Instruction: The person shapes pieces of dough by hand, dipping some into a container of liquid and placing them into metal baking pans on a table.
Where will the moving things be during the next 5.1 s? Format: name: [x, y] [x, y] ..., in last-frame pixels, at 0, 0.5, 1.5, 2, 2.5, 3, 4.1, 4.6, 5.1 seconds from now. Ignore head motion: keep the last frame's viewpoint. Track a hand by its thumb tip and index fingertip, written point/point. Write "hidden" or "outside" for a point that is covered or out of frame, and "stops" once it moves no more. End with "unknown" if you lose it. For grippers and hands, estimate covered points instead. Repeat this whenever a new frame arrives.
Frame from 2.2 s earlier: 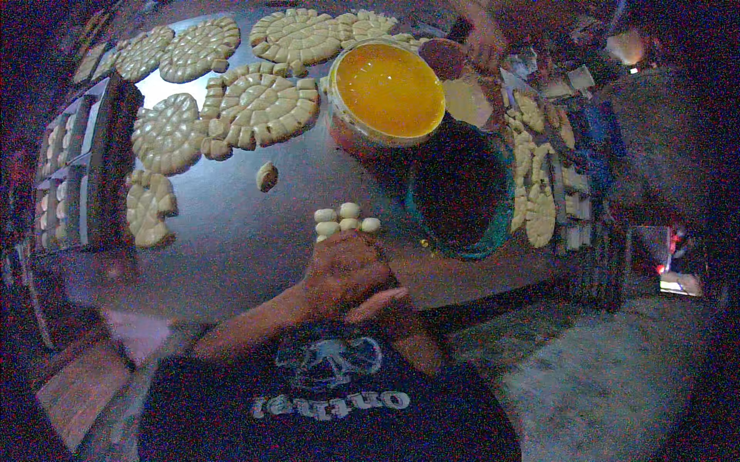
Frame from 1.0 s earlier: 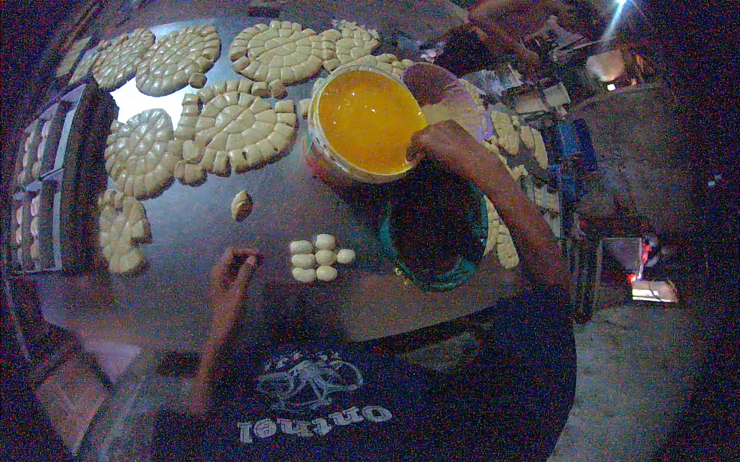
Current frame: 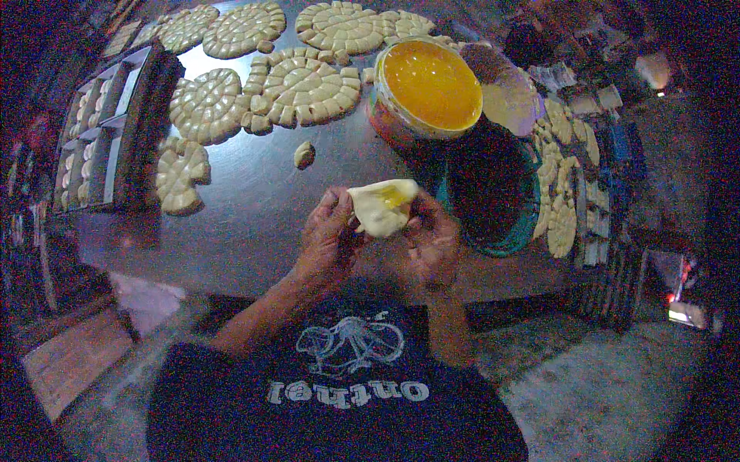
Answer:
dough piece with yellow filling: [383, 206] [381, 224] [364, 218] [362, 216] [370, 239] [377, 258] [402, 223] stops
dough piece with yellow filling: [304, 155] [304, 155] [304, 155] [304, 155] [304, 155] [304, 155] [303, 149] [346, 191] [385, 151]
left hand: [360, 208]/[360, 192] [369, 227]/[367, 218] [354, 215]/[362, 204] [357, 212]/[366, 208] [371, 246]/[372, 244] [386, 262]/[387, 226] [308, 150]/[293, 151] [343, 203]/[336, 191] [412, 260]/[416, 235]
right hand: [397, 226]/[408, 191] [393, 241]/[388, 216] [374, 222]/[378, 209] [370, 243]/[363, 228] [377, 243]/[379, 238] [387, 267]/[392, 254] [380, 223]/[384, 215] [353, 190]/[348, 187] [380, 232]/[375, 219]

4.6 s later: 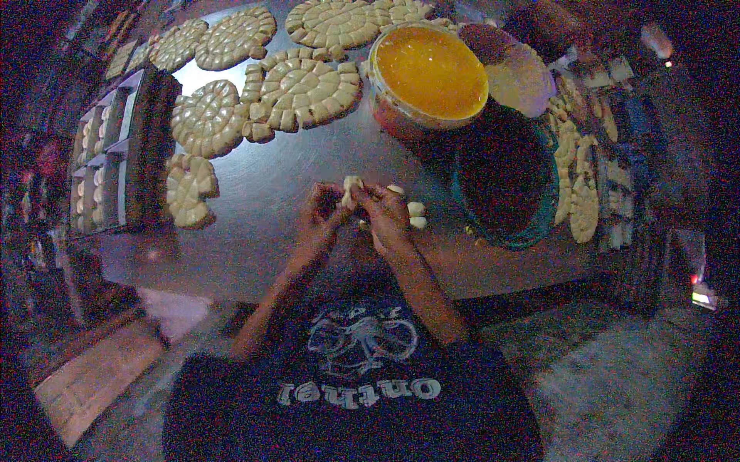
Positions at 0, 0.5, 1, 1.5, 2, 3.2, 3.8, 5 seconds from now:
dough piece with yellow filling: [350, 192] [383, 146] [426, 89] [416, 83] [424, 102] [369, 204] [370, 236] [376, 223]
left hand: [349, 204]/[341, 193] [420, 261]/[421, 235] [372, 205]/[375, 198] [333, 202]/[335, 200] [334, 202]/[336, 201] [369, 214]/[363, 200] [356, 217]/[369, 211] [365, 214]/[375, 206]
right hand: [358, 189]/[353, 187] [387, 232]/[381, 218] [431, 99]/[423, 75] [425, 96]/[417, 83] [430, 106]/[421, 98] [389, 241]/[378, 224] [406, 243]/[394, 226] [375, 251]/[373, 235]

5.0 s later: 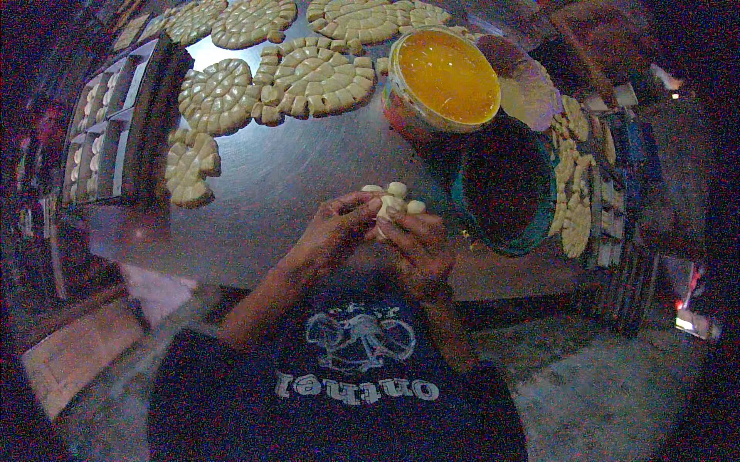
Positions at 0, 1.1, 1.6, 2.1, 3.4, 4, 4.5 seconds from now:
dough piece with yellow filling: [388, 211] [400, 246] [412, 191] hidden hidden hidden hidden
bunch of small dough balls: [394, 199] [394, 199] [394, 199] [401, 198] [388, 220] [119, 88] [135, 82]
left hand: [375, 203]/[383, 197] [411, 249]/[413, 224] [392, 192]/[399, 175] [385, 207]/[391, 178] [377, 238]/[389, 209] [131, 90]/[132, 91] [146, 88]/[131, 86]
right hand: [384, 239]/[383, 223] [411, 253]/[412, 235] [417, 198]/[418, 190] [398, 211]/[406, 182] [393, 235]/[392, 207] [137, 82]/[136, 77] [154, 66]/[133, 77]

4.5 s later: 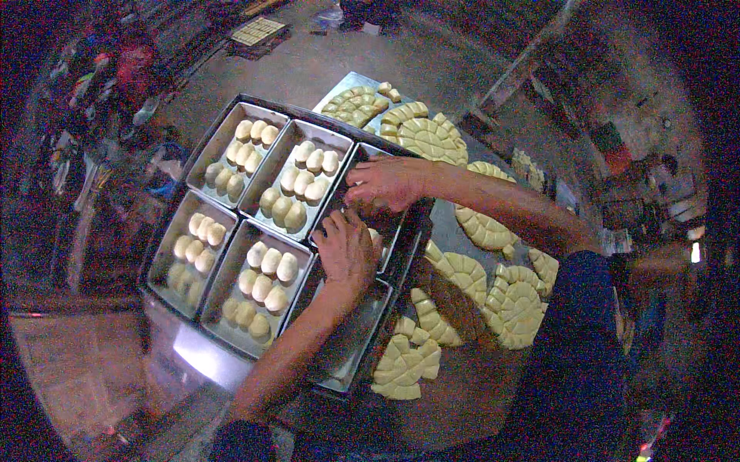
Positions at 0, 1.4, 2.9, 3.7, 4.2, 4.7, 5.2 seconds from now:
bunch of small dough balls: [368, 225] [373, 190] [430, 231] stops
dough piece with dark filling: hidden hidden [455, 433] [531, 387] [529, 404] [554, 409] [521, 417]
left hand: [375, 238]/[347, 216] [381, 214]/[359, 182] [472, 439]/[478, 426] [461, 410]/[457, 404] [486, 419]/[482, 414] [519, 420]/[514, 421] [514, 415]/[515, 419]
right hand: [388, 208]/[349, 201] [381, 179]/[353, 163] [445, 440]/[446, 427] [532, 394]/[531, 388] [529, 405]/[525, 400] [555, 416]/[556, 398] [522, 423]/[534, 404]

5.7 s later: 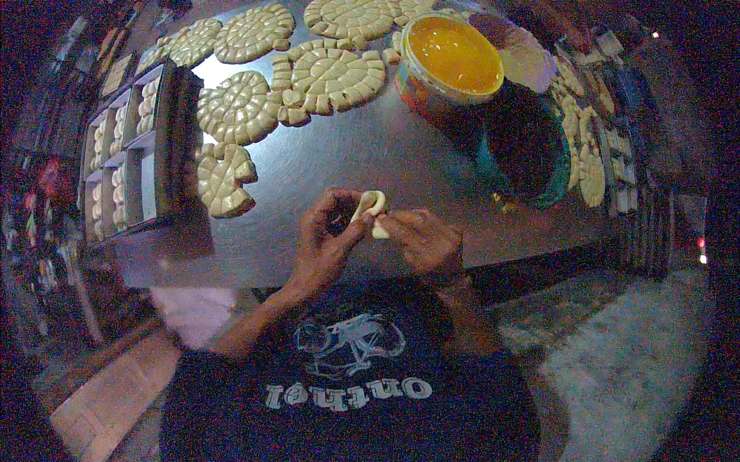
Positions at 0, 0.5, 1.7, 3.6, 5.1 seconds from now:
dough piece with dark filling: [371, 213] [354, 232] [350, 228] [360, 218] hidden
left hand: [373, 220]/[367, 202] [342, 217]/[355, 216] [341, 227]/[350, 220] [256, 187]/[249, 175] [378, 223]/[373, 182]
right hand: [396, 231]/[393, 210] [385, 241]/[369, 224] [358, 235]/[353, 222] [361, 228]/[362, 214] [389, 248]/[372, 225]

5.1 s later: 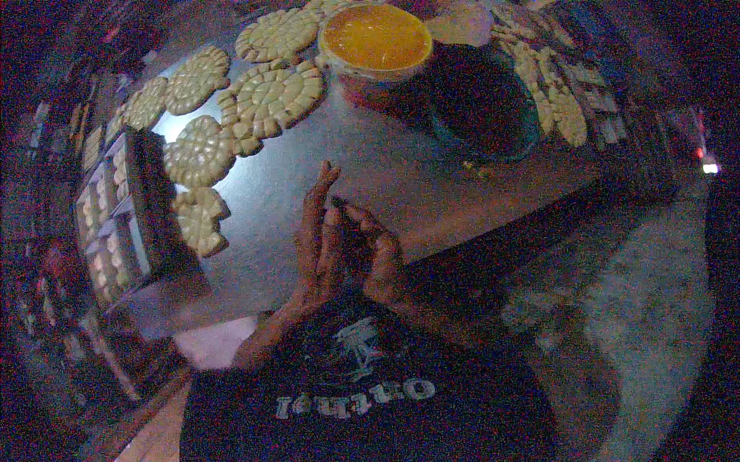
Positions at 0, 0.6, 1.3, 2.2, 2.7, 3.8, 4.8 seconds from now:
dough piece with dark filling: hidden hidden [462, 139] [449, 154] [380, 161] [266, 221] [269, 205]
left hand: [326, 206]/[317, 171] [393, 213]/[387, 187] [328, 198]/[323, 195] [314, 200]/[314, 203] [357, 170]/[376, 173] [253, 210]/[268, 209] [263, 204]/[275, 198]
right hand: [358, 233]/[337, 216] [406, 206]/[385, 198] [464, 149]/[456, 139] [445, 156]/[439, 157] [393, 173]/[391, 135] [284, 221]/[271, 208] [277, 215]/[271, 204]

